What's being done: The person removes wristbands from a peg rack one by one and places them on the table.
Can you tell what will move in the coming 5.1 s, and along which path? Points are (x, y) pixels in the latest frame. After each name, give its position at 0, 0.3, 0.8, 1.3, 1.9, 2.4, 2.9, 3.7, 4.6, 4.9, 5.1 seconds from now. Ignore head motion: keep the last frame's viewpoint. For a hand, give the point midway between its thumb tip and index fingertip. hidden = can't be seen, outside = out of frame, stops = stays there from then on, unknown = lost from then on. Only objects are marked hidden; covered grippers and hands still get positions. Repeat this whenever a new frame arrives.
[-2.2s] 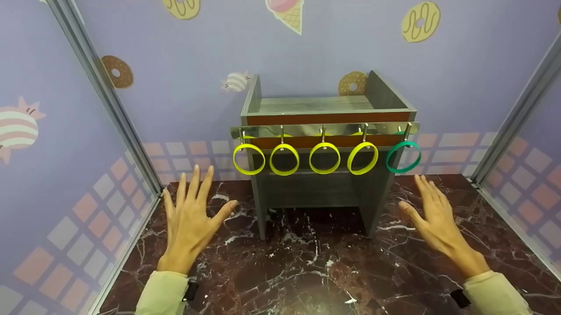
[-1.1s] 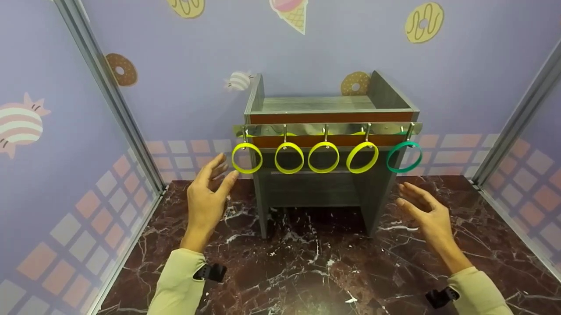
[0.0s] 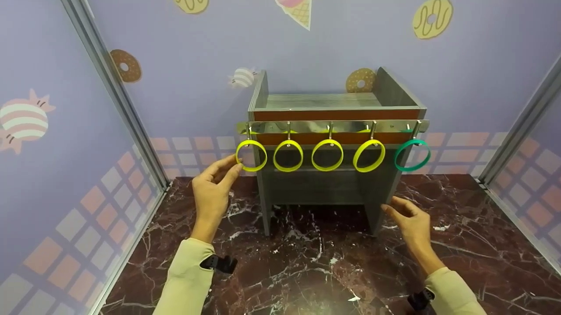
yellow wristband: (252, 156) (252, 155) (255, 150) (252, 152) (235, 175) (231, 196) (234, 211) (243, 225) (244, 231) stops
left hand: (236, 158) (237, 156) (238, 150) (233, 153) (217, 177) (215, 196) (221, 209) (230, 221) (232, 228) stops

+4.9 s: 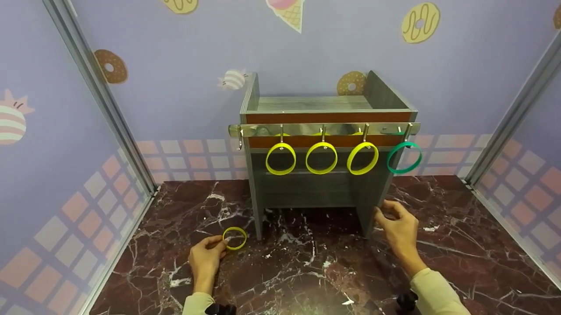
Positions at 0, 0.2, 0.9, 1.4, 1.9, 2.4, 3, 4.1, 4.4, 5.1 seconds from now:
yellow wristband: (280, 159) (280, 159) (280, 159) (280, 159) (280, 159) (279, 159) (281, 158) (256, 165) (246, 170) (225, 187)
left hand: (221, 235) (220, 235) (227, 217) (239, 200) (254, 176) (267, 165) (266, 159) (241, 168) (230, 174) (212, 190)

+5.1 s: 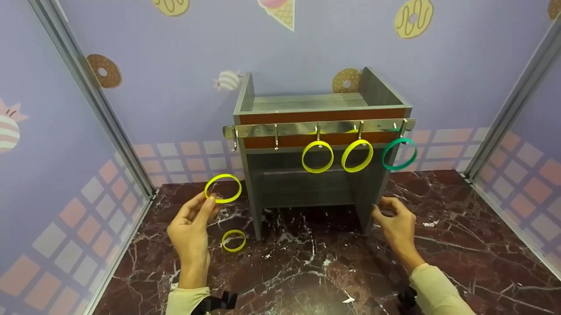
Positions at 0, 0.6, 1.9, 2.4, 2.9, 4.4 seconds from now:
yellow wristband: (223, 188) (215, 202) (205, 229) (209, 240) stops
left hand: (209, 192) (200, 204) (191, 229) (195, 237) (196, 240) (209, 215)

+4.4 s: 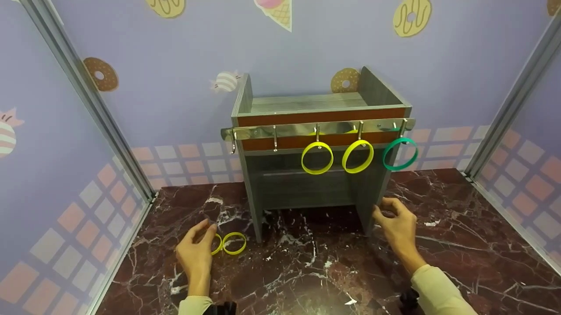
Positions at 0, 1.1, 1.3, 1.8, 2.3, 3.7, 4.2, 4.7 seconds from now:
green wristband: (400, 154) (400, 154) (400, 154) (400, 154) (400, 154) (403, 151) (421, 149) (429, 163)
left hand: (208, 218) (252, 210) stops
right hand: (372, 202) (373, 203) (373, 202) (372, 201) (380, 187) (408, 154) (423, 155) (431, 169)

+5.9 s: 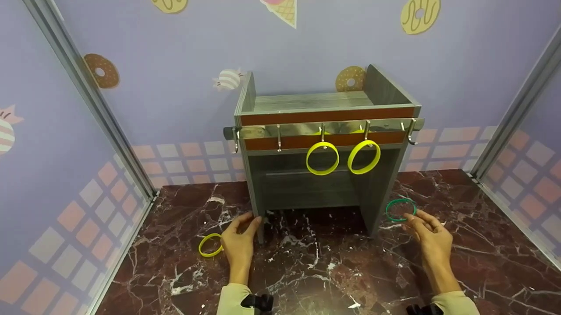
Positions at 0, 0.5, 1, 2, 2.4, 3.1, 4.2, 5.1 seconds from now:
green wristband: (401, 210) (392, 225) (390, 232) stops
right hand: (408, 209) (400, 222) (398, 228) (401, 226) (397, 220) (385, 205) (373, 169) (371, 165)

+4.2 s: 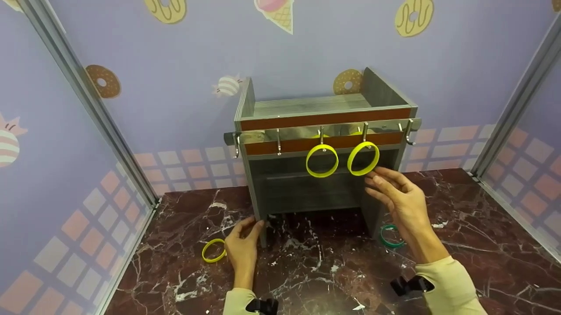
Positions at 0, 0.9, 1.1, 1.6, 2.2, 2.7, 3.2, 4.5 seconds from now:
yellow wristband: (363, 158) (362, 159) (360, 159) (362, 160) (369, 155) (389, 166) (404, 182) (432, 194)
right hand: (372, 170) (371, 167) (368, 167) (368, 166) (376, 160) (394, 172) (410, 187) (437, 198)

